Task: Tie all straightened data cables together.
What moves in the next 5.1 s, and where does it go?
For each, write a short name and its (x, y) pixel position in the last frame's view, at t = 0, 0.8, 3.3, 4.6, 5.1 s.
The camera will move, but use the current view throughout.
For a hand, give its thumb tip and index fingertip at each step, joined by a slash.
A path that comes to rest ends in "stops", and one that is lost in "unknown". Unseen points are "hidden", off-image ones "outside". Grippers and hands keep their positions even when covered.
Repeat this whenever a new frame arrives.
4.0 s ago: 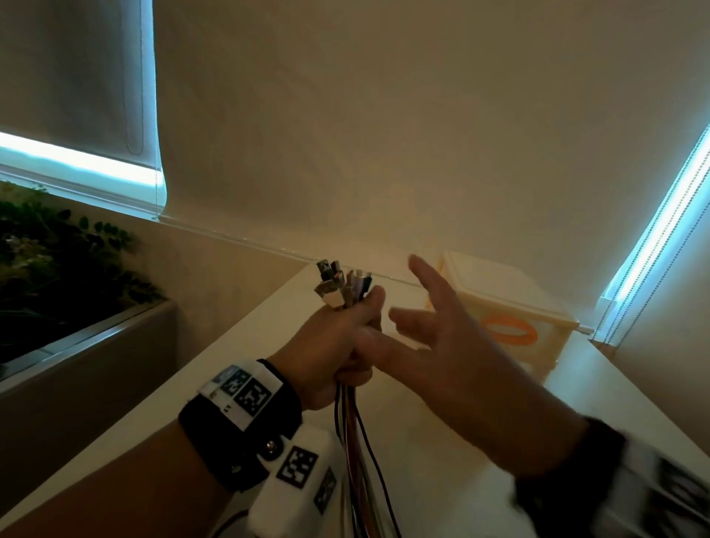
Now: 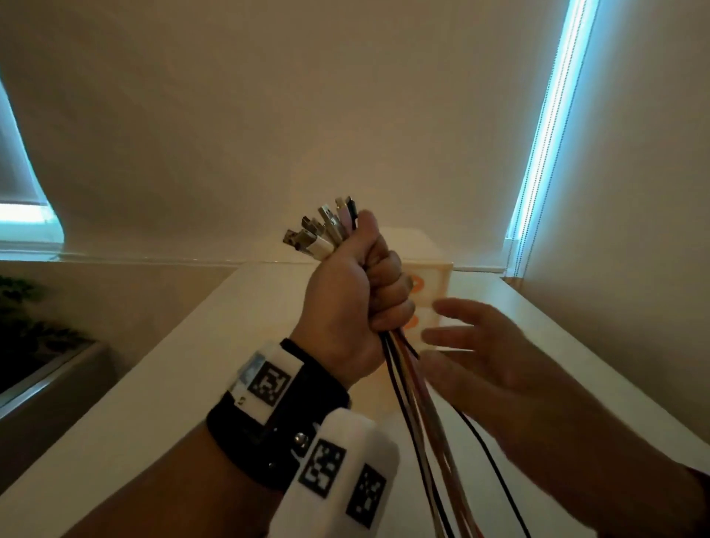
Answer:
bundle of multicolored data cables: hidden (414, 314) (387, 334) (361, 328) (372, 369)

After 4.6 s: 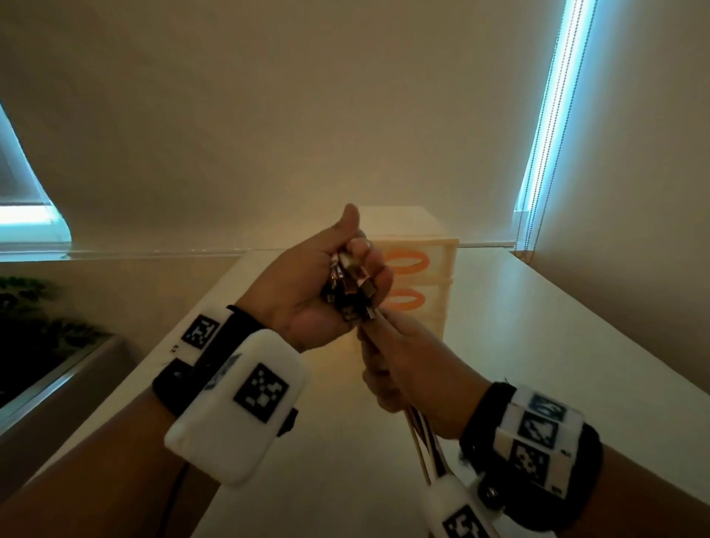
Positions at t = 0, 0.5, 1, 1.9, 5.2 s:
bundle of multicolored data cables: (364, 311) (377, 351) (386, 325) (403, 372) (448, 249)
left hand: (360, 206)/(357, 242) (382, 235)/(375, 277) (423, 337)/(390, 356) (408, 311)/(405, 405) (411, 229)/(392, 279)
right hand: (364, 304)/(365, 335) (377, 375)/(373, 405) (393, 370)/(415, 397) (399, 346)/(392, 308) unknown

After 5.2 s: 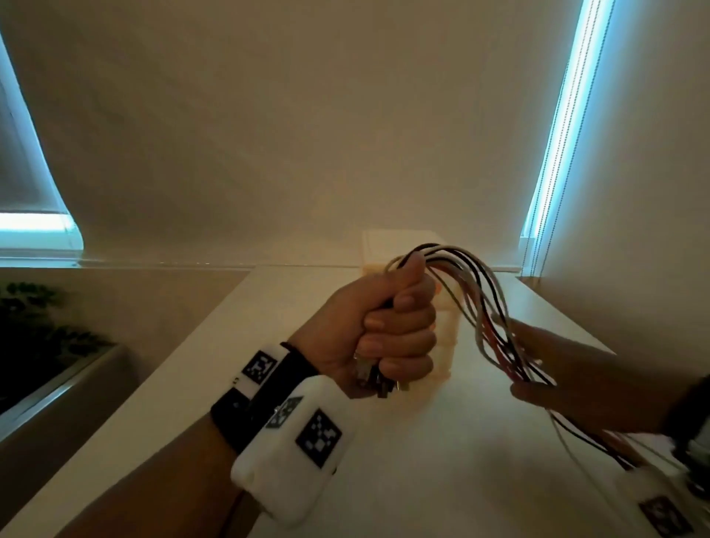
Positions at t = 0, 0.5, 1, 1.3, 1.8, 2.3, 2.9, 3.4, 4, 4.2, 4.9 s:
bundle of multicolored data cables: (472, 283) (410, 314) (369, 335) (371, 338) (363, 320) (390, 385) (403, 380) (383, 394) (365, 387) (344, 353) (362, 321)

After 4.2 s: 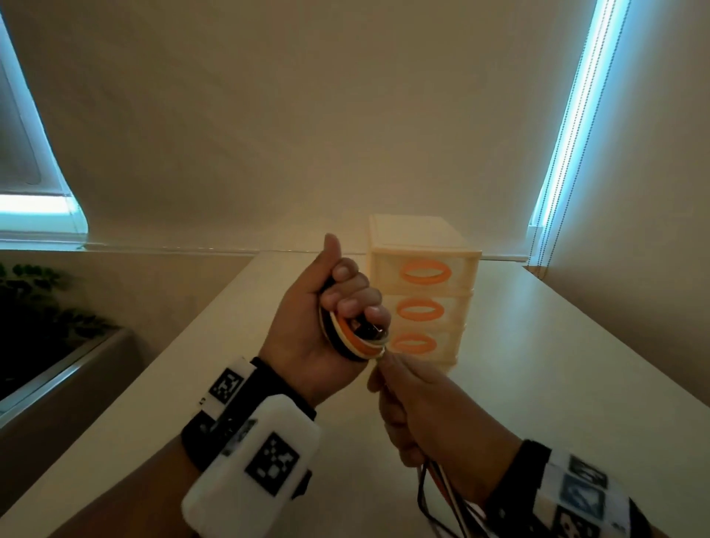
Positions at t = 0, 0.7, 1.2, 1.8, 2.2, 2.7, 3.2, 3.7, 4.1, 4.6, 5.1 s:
bundle of multicolored data cables: (353, 336) (371, 304) (392, 330) (375, 344) (368, 358) (353, 372) (326, 338) (329, 293) (372, 309) (385, 332) (402, 348)
left hand: (331, 235)/(340, 275) (430, 313)/(384, 348) (450, 374)/(394, 372) (419, 381)/(397, 405) (425, 344)/(392, 373) (379, 295)/(363, 326) (319, 256)/(311, 287) (373, 282)/(364, 321) (431, 336)/(405, 354) (440, 366)/(429, 369) (466, 436)/(440, 395)
right hand: (378, 351)/(369, 392) (374, 412)/(387, 428) (405, 359)/(441, 377) (376, 266)/(386, 313) (370, 249)/(392, 311) (397, 321)/(385, 355) (357, 368)/(346, 400) (343, 419)/(336, 449) (372, 429)/(370, 452) (385, 431)/(390, 464) (418, 424)/(413, 441)

